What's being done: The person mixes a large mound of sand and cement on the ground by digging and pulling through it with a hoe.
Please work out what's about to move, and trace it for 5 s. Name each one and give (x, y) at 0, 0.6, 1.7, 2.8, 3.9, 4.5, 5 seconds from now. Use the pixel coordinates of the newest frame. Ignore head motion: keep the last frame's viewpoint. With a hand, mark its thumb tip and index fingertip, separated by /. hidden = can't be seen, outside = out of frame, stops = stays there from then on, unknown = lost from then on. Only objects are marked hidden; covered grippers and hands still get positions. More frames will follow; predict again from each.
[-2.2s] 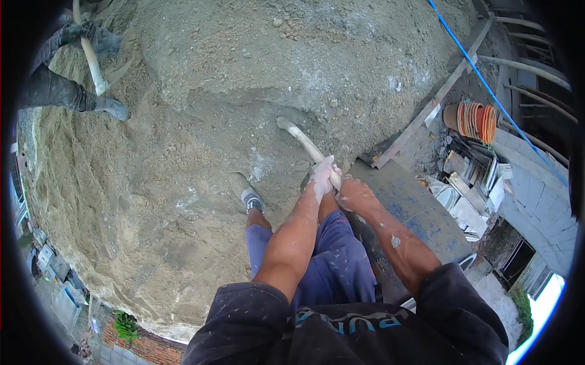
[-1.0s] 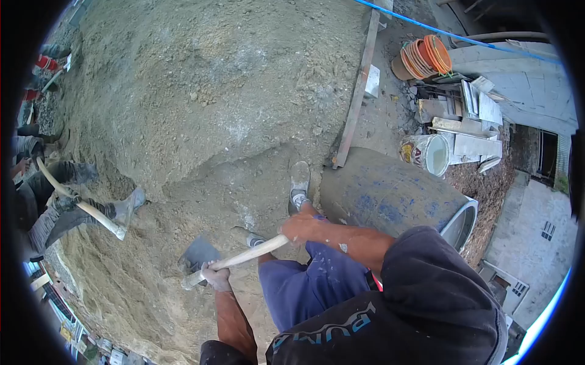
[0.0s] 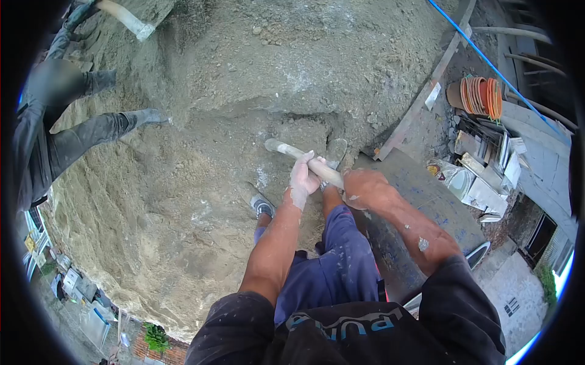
hoe with pale wooden handle: (296, 153) (435, 161) (228, 288) (205, 315) (102, 161) (146, 131) (153, 32)
left hand: (311, 153)/(315, 156) (373, 136)/(382, 147) (211, 310)/(214, 313) (194, 296)/(198, 298) (99, 144)/(102, 150) (166, 126)/(166, 130) (154, 30)/(162, 33)
right hand: (351, 186)/(353, 183) (538, 171)/(537, 159) (229, 358)/(224, 342) (189, 355)/(180, 327) (129, 213)/(141, 192) (147, 156)/(159, 154) (200, 6)/outside

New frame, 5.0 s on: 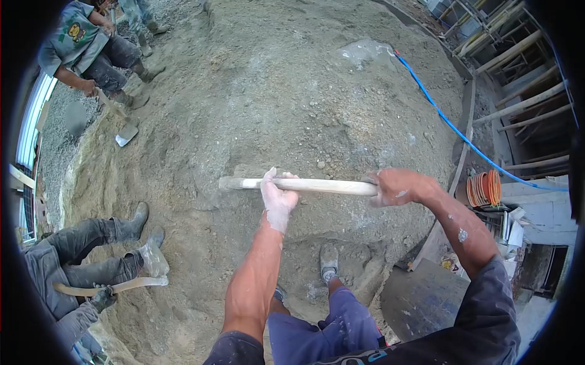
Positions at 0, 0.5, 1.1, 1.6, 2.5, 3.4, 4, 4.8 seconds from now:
hoe with pale wooden handle: (292, 184) (181, 217) (266, 258) (361, 191) (175, 241) (304, 245) (332, 217) (186, 242)
left hand: (274, 170)/(278, 174) (178, 202)/(179, 207) (285, 261)/(285, 265) (326, 177)/(331, 182) (190, 241)/(191, 246) (287, 235)/(291, 239) (311, 197)/(314, 205) (209, 247)/(212, 252)
right hand: (374, 204)/(370, 189) (248, 275)/(249, 259) (284, 290)/(295, 287) (453, 201)/(451, 191) (215, 280)/(221, 273) (349, 270)/(365, 266) (412, 241)/(410, 235) (219, 274)/(227, 269)

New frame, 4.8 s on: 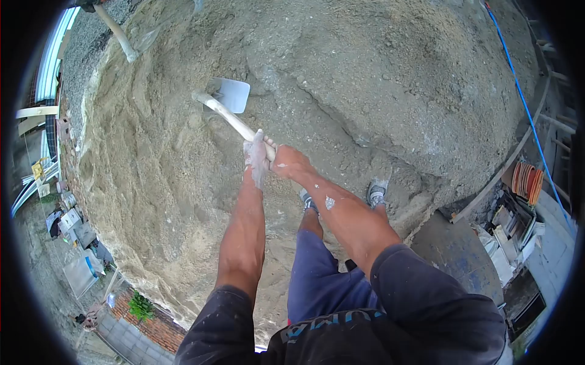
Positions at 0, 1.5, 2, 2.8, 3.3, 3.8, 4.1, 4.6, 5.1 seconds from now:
hoe with pale wooden handle: (232, 120) (412, 183) (245, 206) (384, 207) (509, 175) (333, 219) (301, 179) (398, 192) (529, 148)
left hand: (261, 129)/(264, 136) (392, 158)/(393, 165) (249, 196)/(253, 202) (385, 206)/(386, 209) (500, 158)/(499, 159) (309, 196)/(311, 202) (321, 186)/(325, 194) (402, 192)/(401, 196) (503, 122)/(501, 123)
right hand: (270, 165)/(282, 161) (473, 226)/(471, 221) (310, 263)/(312, 249) (411, 248)/(416, 244) (549, 207)/(550, 198) (405, 268)/(404, 257) (352, 222)/(351, 217) (421, 234)/(424, 230) (565, 183)/(565, 174)

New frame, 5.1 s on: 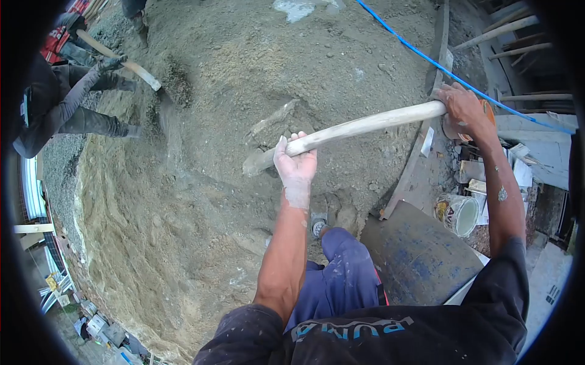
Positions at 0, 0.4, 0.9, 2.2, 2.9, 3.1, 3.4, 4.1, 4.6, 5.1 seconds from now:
hoe with pale wooden handle: (329, 134) (275, 212) (198, 261) (226, 160) (182, 236) (208, 211) (233, 211) (218, 137) (214, 245) (199, 202)
left hand: (282, 137)/(288, 137) (242, 205)/(245, 208) (203, 254)/(207, 257) (236, 147)/(240, 153) (195, 231)/(198, 235) (230, 212)/(229, 215) (250, 210)/(251, 214) (196, 130)/(201, 134) (207, 234)/(209, 237) (219, 203)/(219, 206)
right hand: (448, 111)/(439, 101) (372, 205)/(367, 202) (241, 266)/(242, 262) (345, 169)/(338, 161) (224, 249)/(224, 243) (242, 235)/(244, 230) (256, 237)/(263, 231) (344, 117)/(337, 108) (276, 282)/(283, 270) (226, 227)/(233, 222)

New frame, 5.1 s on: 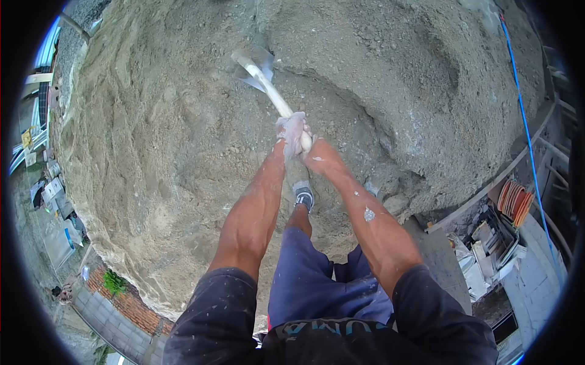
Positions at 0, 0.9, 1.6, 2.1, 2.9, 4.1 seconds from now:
hoe with pale wooden handle: (275, 97) (483, 166) (298, 165) (391, 193) (499, 241) (296, 71)
left hand: (304, 115)/(301, 119) (460, 120)/(461, 128) (299, 152)/(302, 167) (390, 198)/(387, 202) (495, 216)/(495, 218) (315, 92)/(312, 95)
right hand: (303, 156)/(313, 153) (505, 246)/(510, 219) (368, 241)/(363, 227) (393, 246)/(394, 238) (509, 289)/(512, 280) (319, 116)/(322, 115)

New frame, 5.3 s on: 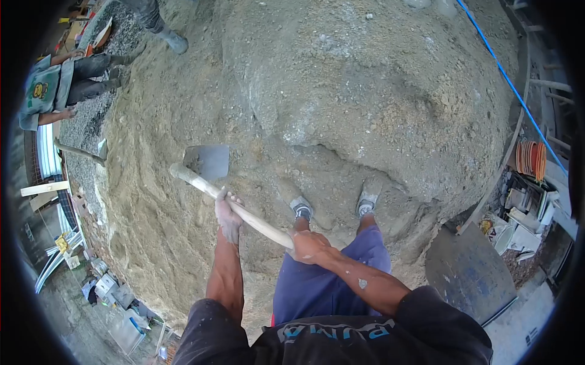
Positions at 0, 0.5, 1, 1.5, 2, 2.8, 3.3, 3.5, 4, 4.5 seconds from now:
hoe with pale wooden handle: (226, 200) (283, 153) (381, 77) (232, 195) (249, 131) (391, 92) (206, 170) (193, 165) (302, 151) (443, 149)
left hand: (223, 188)/(226, 193) (303, 148)/(301, 153) (340, 64)/(343, 68) (213, 176)/(214, 182) (273, 132)/(270, 137) (414, 86)/(413, 98) (211, 162)/(214, 171) (214, 165)/(219, 172) (315, 151)/(316, 155) (444, 128)/(444, 137)
right hand: (292, 250)/(293, 239) (317, 186)/(321, 181) (505, 107)/(497, 88) (316, 236)/(319, 228) (278, 163)/(280, 158) (480, 174)/(480, 160) (302, 218)/(300, 207) (252, 194)/(251, 187) (326, 188)/(335, 188) (499, 208)/(502, 192)

